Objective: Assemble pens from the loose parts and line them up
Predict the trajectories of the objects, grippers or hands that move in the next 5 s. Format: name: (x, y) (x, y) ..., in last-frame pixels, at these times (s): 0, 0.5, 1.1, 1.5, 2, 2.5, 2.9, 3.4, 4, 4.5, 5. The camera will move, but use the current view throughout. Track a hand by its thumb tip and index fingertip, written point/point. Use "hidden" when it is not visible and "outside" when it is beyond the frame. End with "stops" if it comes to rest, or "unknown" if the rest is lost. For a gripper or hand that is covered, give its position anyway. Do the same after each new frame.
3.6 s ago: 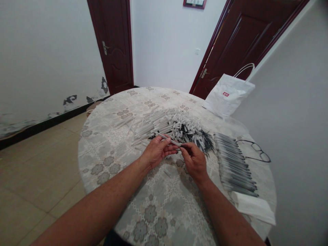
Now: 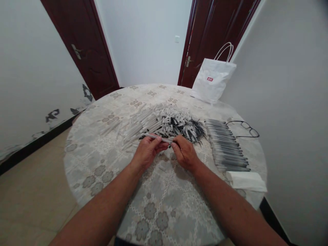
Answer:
translucent grey pen: (161, 139) (160, 140) (175, 130) (170, 135) (169, 135) (165, 136) (162, 140) (159, 139) (165, 141) (227, 146) (226, 149)
left hand: (162, 138)/(160, 139) (166, 145)/(164, 145) (163, 159)/(162, 157) (157, 140)/(153, 140) (150, 135)/(149, 132) (151, 134)/(151, 132) (147, 131)/(147, 130) (146, 131)/(147, 130) (161, 137)/(161, 136) (151, 131)/(151, 132) unknown
right hand: (173, 145)/(172, 146) (173, 144)/(171, 142) (185, 135)/(184, 133) (184, 139)/(182, 137) (186, 138)/(184, 136) (180, 141)/(178, 138) (171, 146)/(169, 144) (168, 144)/(170, 145) (168, 146)/(166, 145) (223, 145)/(219, 144) (232, 151)/(227, 150)

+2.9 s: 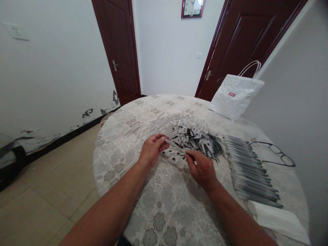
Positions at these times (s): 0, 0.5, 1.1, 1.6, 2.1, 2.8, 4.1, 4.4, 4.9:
translucent grey pen: (179, 149) (176, 148) (181, 150) (251, 169) (249, 172) hidden hidden hidden hidden
left hand: (165, 138)/(165, 137) (165, 138)/(165, 137) (178, 146)/(177, 145) (170, 139)/(169, 139) unknown
right hand: (188, 157)/(185, 155) (185, 154)/(185, 156) (184, 157)/(182, 154) (246, 167)/(241, 165) (257, 176)/(251, 174) (194, 154)/(192, 154) (189, 157)/(189, 156) stops

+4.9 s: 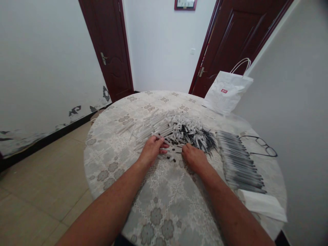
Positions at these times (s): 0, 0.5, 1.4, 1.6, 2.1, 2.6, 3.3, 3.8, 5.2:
translucent grey pen: (162, 139) (161, 139) (160, 139) (160, 139) (160, 139) (161, 140) (164, 140) (170, 143) (157, 136)
left hand: (165, 138)/(164, 139) (165, 138)/(164, 140) (165, 138)/(163, 141) (164, 137)/(163, 140) (164, 137)/(162, 140) (161, 135)/(160, 139) (163, 136)/(162, 140) (174, 144)/(176, 144) (155, 132)/(156, 135)
right hand: (184, 152)/(185, 153) (184, 152)/(185, 152) (183, 152)/(183, 153) (183, 151)/(183, 152) (181, 148)/(181, 149) (188, 142)/(188, 141) (179, 149)/(179, 147) (182, 147)/(179, 138) (174, 161)/(173, 159)

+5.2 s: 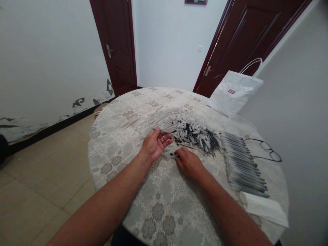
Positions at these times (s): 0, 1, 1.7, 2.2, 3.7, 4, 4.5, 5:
translucent grey pen: (162, 133) (173, 138) (171, 137) (172, 138) (173, 139) stops
small black pen tip: (176, 155) (185, 141) (185, 141) hidden hidden hidden hidden hidden
left hand: (160, 128)/(162, 132) (175, 137)/(170, 138) (178, 139)/(173, 139) stops
right hand: (177, 158)/(176, 157) (188, 144)/(185, 140) (186, 144)/(184, 141) (189, 142)/(185, 149) (187, 146)/(185, 146) (188, 144)/(185, 151) (187, 147)/(184, 151) (187, 148)/(185, 149)

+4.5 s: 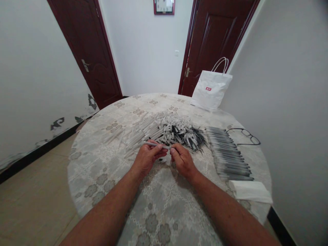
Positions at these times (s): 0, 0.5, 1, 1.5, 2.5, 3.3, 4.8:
translucent grey pen: (157, 145) (159, 146) (158, 145) (159, 145) hidden (171, 138) (162, 145)
left hand: (163, 145)/(159, 146) (161, 145)/(158, 147) (163, 146)/(160, 148) (162, 146)/(159, 147) (165, 165)/(164, 163) (158, 144)/(157, 144) (151, 140)/(151, 139)

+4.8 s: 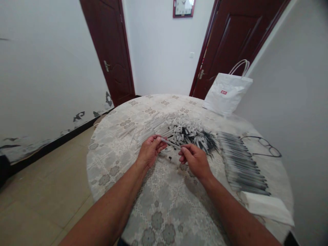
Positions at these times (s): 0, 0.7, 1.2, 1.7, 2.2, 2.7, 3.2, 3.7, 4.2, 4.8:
translucent grey pen: (172, 144) (177, 149) (240, 156) (237, 155) hidden hidden hidden hidden hidden hidden
translucent pen barrel: hidden hidden hidden hidden hidden hidden hidden (153, 138) (147, 138) (162, 143)
left hand: (161, 138)/(161, 138) (173, 145)/(172, 143) (169, 144)/(167, 144) (164, 142)/(163, 141) (159, 141)/(160, 140) (153, 136)/(154, 135) (151, 135)/(152, 134) (153, 136)/(153, 135) (146, 134)/(147, 133) (167, 142)/(167, 143)
right hand: (182, 148)/(180, 150) (181, 156)/(180, 154) (246, 162)/(244, 161) (246, 160)/(243, 159) (180, 166)/(180, 166) (164, 158)/(165, 159) (164, 157)/(167, 156) (164, 158)/(167, 157) (174, 154)/(175, 154) (177, 148)/(175, 148)

